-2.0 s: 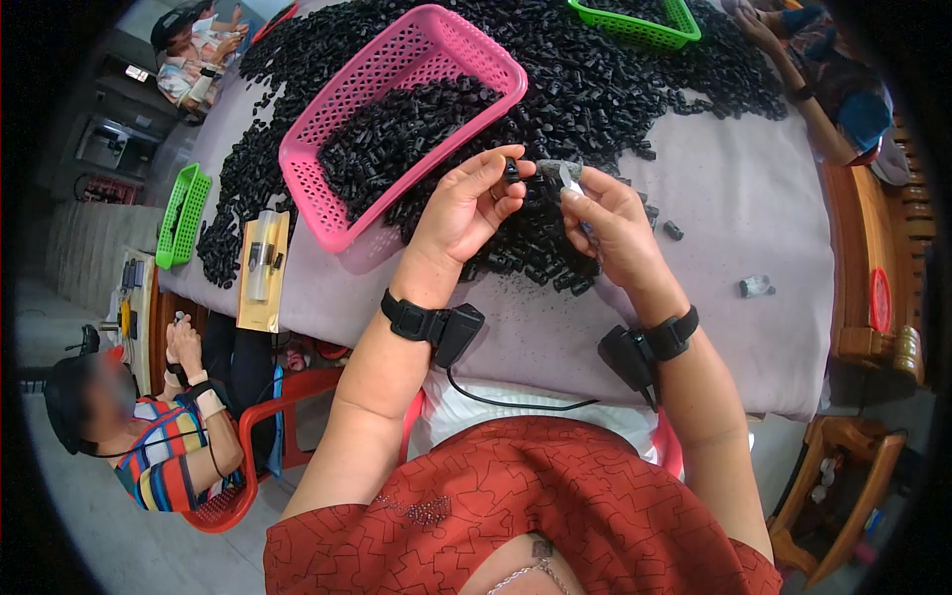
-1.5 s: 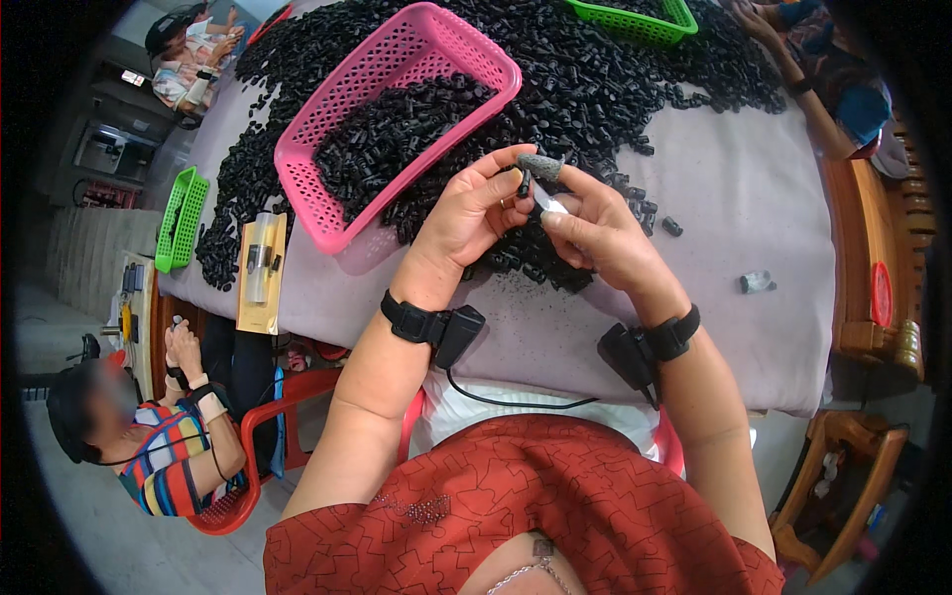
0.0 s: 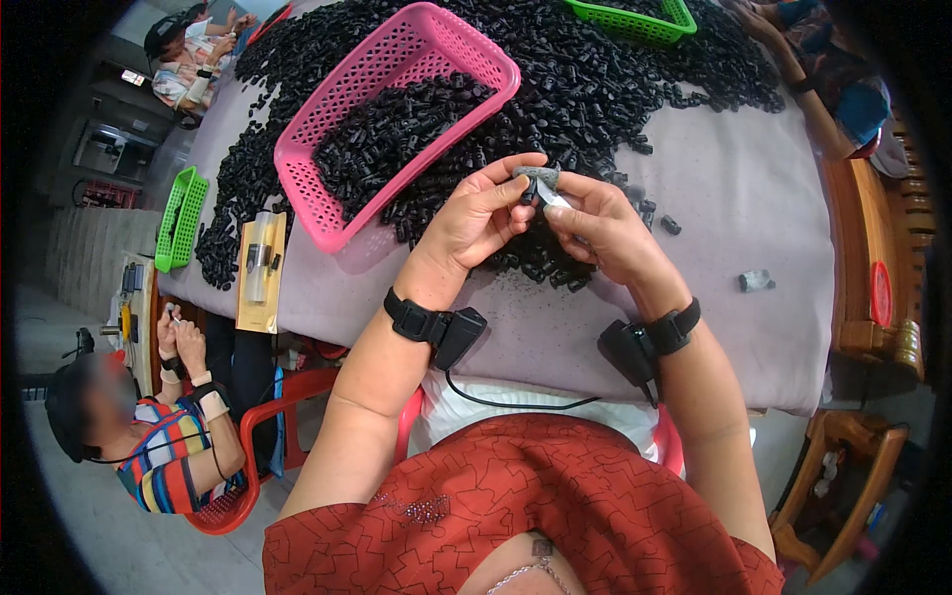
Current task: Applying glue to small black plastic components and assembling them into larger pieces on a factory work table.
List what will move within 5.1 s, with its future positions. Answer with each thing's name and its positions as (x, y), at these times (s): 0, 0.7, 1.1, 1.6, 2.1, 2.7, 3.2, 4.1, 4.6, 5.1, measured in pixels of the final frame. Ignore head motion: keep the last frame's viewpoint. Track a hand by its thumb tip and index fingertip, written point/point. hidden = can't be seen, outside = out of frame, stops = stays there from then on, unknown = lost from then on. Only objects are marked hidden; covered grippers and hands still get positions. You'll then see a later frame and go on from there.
small trimming knife with white-wrapped blade: (558, 205) (553, 212) (555, 214) (557, 211) (556, 213) (556, 216) (557, 217) (572, 205) (572, 231) (581, 266)
left hand: (523, 178)/(544, 158) (521, 177)/(543, 157) (524, 178)/(544, 157) (523, 179)/(546, 156) (524, 179)/(543, 155) (522, 177)/(545, 152) (521, 179)/(544, 153) (449, 120)/(458, 105) (505, 374)/(521, 344) (507, 423)/(519, 399)

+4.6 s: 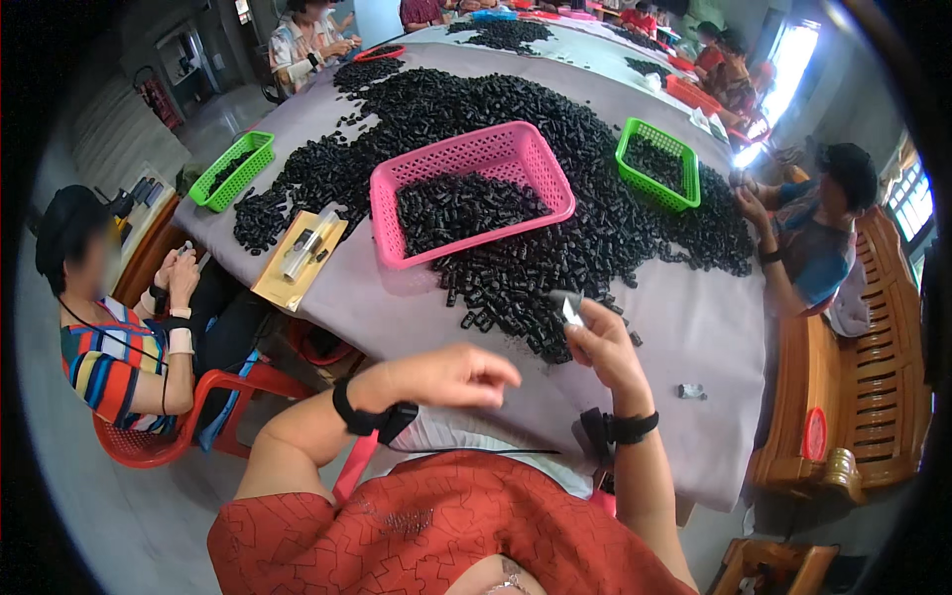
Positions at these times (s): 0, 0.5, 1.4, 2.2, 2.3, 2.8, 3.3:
small trimming knife with white-wrapped blade: (574, 318) (568, 349) (564, 348) (614, 162) (620, 181) (633, 248) (633, 255)
left hand: (499, 403)/(514, 387) (472, 458)/(483, 447) (469, 464)/(486, 442) (516, 257)/(542, 224) (521, 259)/(543, 229) (566, 278)/(577, 261) (557, 275)/(567, 262)
right hand: (567, 327)/(557, 298) (563, 354)/(558, 349) (557, 356)/(555, 353) (615, 149)/(614, 151) (619, 166)/(616, 168) (621, 237)/(623, 235) (616, 252)/(616, 228)

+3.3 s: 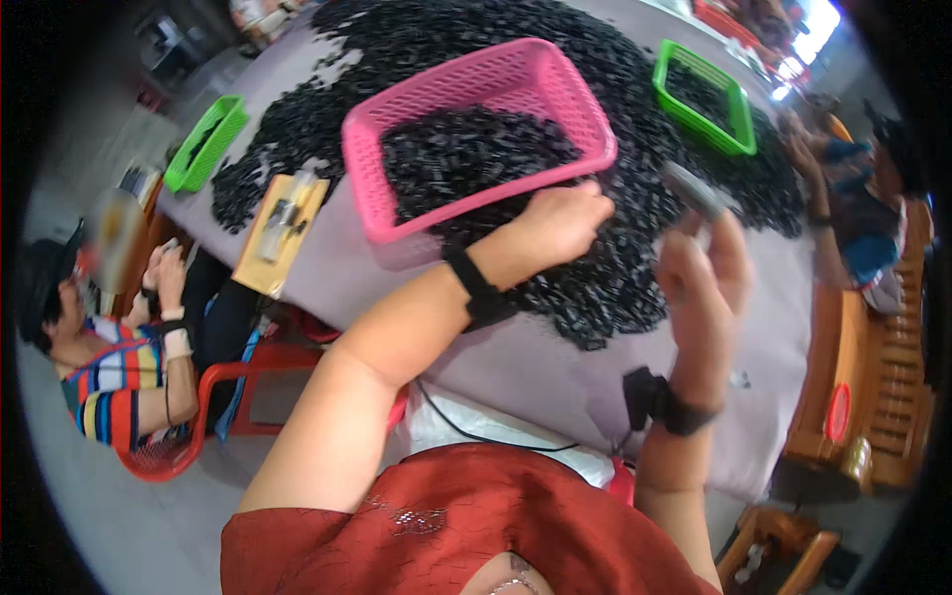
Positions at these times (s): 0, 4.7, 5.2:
small trimming knife with white-wrapped blade: (699, 238) hidden (639, 269)
small black plastic component: hidden (586, 224) (609, 255)
left hand: (589, 233)/(601, 217) (578, 234)/(591, 219) (604, 256)/(616, 247)
right hand: (678, 234)/(676, 195) (776, 284)/(784, 254) (630, 274)/(630, 251)

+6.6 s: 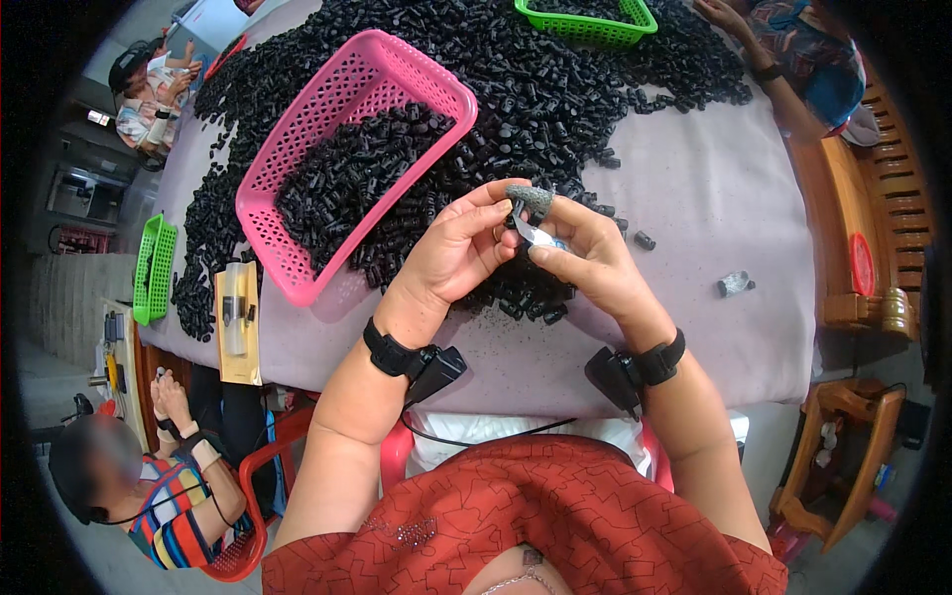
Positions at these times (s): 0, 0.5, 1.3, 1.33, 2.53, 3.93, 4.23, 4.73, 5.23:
small trimming knife with white-wrapped blade: (543, 241) (552, 230) (562, 218) (562, 218) (546, 235) (563, 216) (562, 216) (543, 237) (545, 237)
small black plastic component: hidden hidden hidden hidden hidden hidden (502, 206) (511, 207) (518, 223)
left hand: (500, 202)/(524, 182) (505, 210)/(529, 188) (491, 192)/(512, 184) (492, 191)/(512, 183) (509, 204)/(529, 178) (491, 230)/(489, 214) (492, 212)/(491, 203) (499, 195)/(511, 183) (509, 204)/(521, 188)
right hand: (533, 250)/(518, 198) (542, 239)/(526, 216) (551, 220)/(540, 207) (551, 220)/(540, 207) (540, 242)/(522, 203) (552, 217)/(542, 207) (551, 220)/(543, 210) (534, 250)/(526, 193) (536, 249)/(523, 203)

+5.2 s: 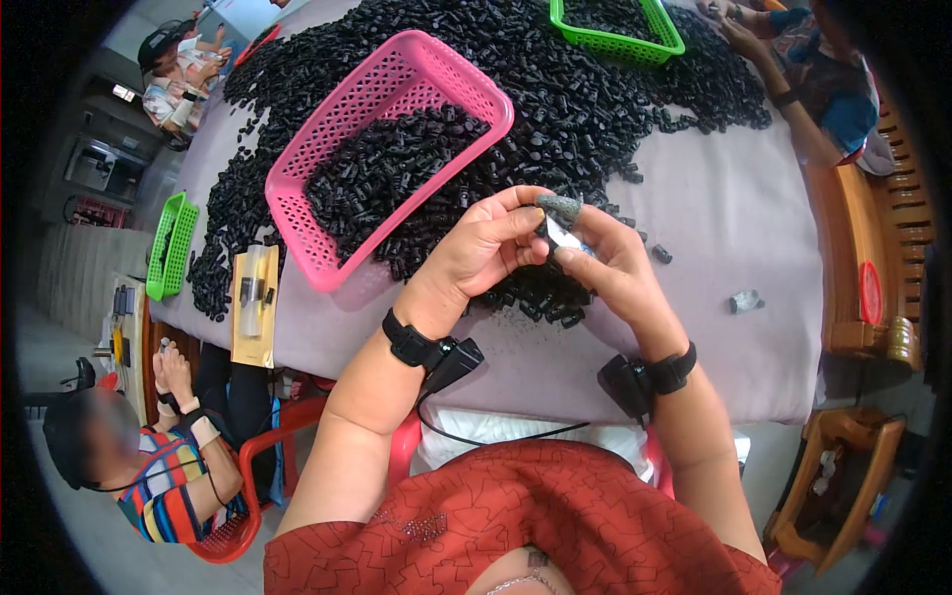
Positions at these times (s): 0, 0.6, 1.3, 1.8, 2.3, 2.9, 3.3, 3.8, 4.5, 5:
right hand: (559, 253)/(549, 209) (559, 256)/(544, 213) (572, 234)/(560, 208) (561, 252)/(552, 203) (560, 255)/(543, 212) (563, 241)/(546, 212) (558, 254)/(541, 210) (559, 248)/(544, 210) (559, 250)/(544, 206) (570, 230)/(556, 213)

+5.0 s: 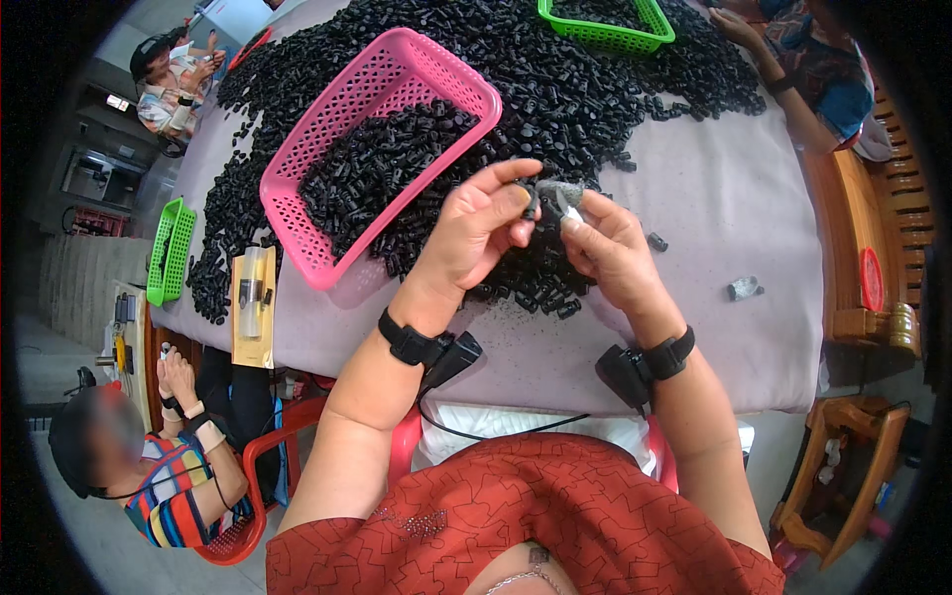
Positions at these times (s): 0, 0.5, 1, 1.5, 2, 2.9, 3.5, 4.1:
small trimming knife with white-wrapped blade: (573, 219) (582, 212) (581, 212) (567, 222) (554, 236) (575, 213) (570, 219) (554, 234)
left hand: (523, 194)/(536, 168) (449, 154)/(445, 133) (519, 212)/(525, 186) (504, 183)/(519, 169) (520, 201)/(543, 181) (506, 184)/(521, 175) (513, 191)/(529, 172) (522, 197)/(540, 174)
right hand: (563, 220)/(548, 203) (573, 204)/(563, 197) (572, 205)/(572, 213) (560, 220)/(548, 193) (547, 243)/(533, 196) (566, 212)/(559, 208) (561, 220)/(551, 193) (548, 243)/(534, 198)

